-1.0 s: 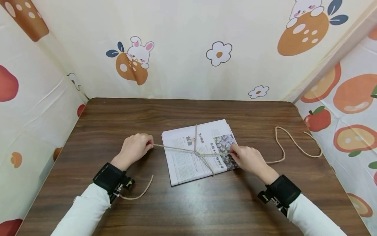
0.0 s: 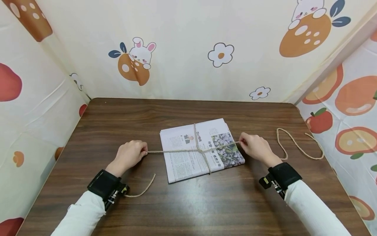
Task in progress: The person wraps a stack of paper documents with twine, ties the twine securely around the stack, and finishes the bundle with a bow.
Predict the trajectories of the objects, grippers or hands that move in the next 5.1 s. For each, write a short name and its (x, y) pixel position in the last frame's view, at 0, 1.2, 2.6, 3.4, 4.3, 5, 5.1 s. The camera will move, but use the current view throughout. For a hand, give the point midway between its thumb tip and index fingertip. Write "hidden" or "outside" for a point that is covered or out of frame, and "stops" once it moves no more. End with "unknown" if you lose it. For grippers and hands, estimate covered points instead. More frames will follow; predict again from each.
stack of folded newspapers: (201, 150) (201, 150) (200, 154) (199, 150) (201, 145) (197, 159) (197, 159)
length of jute twine: (201, 151) (202, 148) (201, 151) (199, 152) (201, 145) (200, 159) (200, 159)
left hand: (145, 154) (161, 149) (163, 150) (159, 149) (156, 142) (155, 163) (154, 163)
right hand: (242, 142) (235, 142) (234, 148) (236, 145) (242, 142) (239, 160) (240, 160)

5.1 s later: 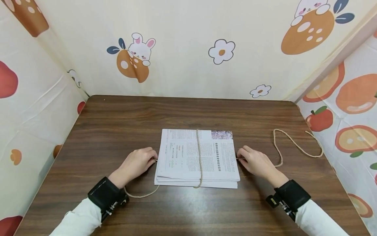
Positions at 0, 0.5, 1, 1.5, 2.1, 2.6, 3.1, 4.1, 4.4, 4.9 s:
left hand: (154, 161) (150, 162) (148, 161) (156, 164) (151, 170) (136, 173) (126, 181) (130, 143) (148, 134) (193, 134)
right hand: (241, 159) (250, 154) (253, 154) (237, 155) (235, 153) (239, 150) (241, 148) (237, 149) (230, 149) (206, 146)

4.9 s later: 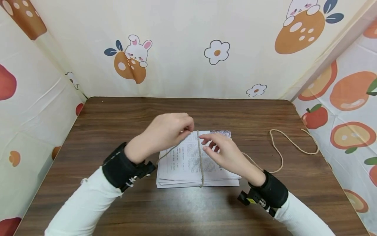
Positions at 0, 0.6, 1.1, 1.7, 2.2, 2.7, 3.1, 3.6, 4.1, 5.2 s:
left hand: (190, 132) (209, 138) (198, 133) (195, 155) (189, 158) (188, 159) (188, 159) (188, 160) (187, 161) (191, 149)
right hand: (202, 144) (212, 147) (220, 146) (235, 141) (240, 142) (244, 142) (264, 140) (273, 147) (279, 139) (285, 118)

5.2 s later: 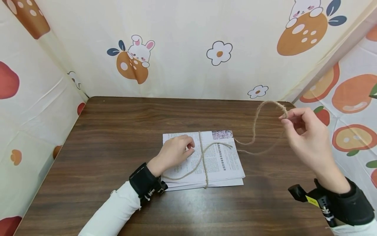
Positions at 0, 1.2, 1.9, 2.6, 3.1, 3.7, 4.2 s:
length of jute twine: (204, 155) (252, 137) (254, 134) (204, 151) (202, 151) (199, 152) (202, 153)
left hand: (193, 149) (242, 138) (241, 134) (186, 136) (161, 148) (176, 155) (181, 156)
right hand: (288, 120) (293, 131) (293, 133) (239, 142) (208, 143) (194, 149) (207, 153)

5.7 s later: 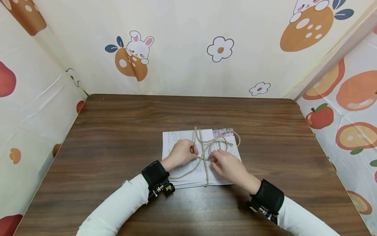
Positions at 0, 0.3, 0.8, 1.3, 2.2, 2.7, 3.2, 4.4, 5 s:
left hand: (197, 157) (199, 157) (191, 154) (208, 164) (209, 168) (207, 170) (203, 168) (187, 160) (172, 161)
right hand: (212, 162) (210, 163) (215, 164) (220, 163) (216, 132) (213, 131) (218, 140) (223, 136) (238, 128)

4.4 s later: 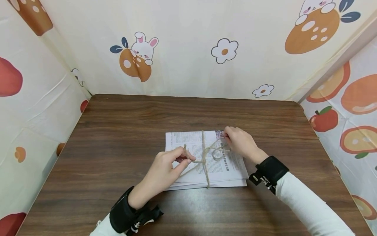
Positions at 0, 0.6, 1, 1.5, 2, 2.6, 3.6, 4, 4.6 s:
left hand: (191, 161) (176, 161) (168, 170) (154, 161) (161, 155) (190, 157) (192, 181) (192, 195) (184, 197)
right hand: (227, 138) (242, 130) (242, 131) (241, 131) (241, 132) (239, 132) (241, 128) stops

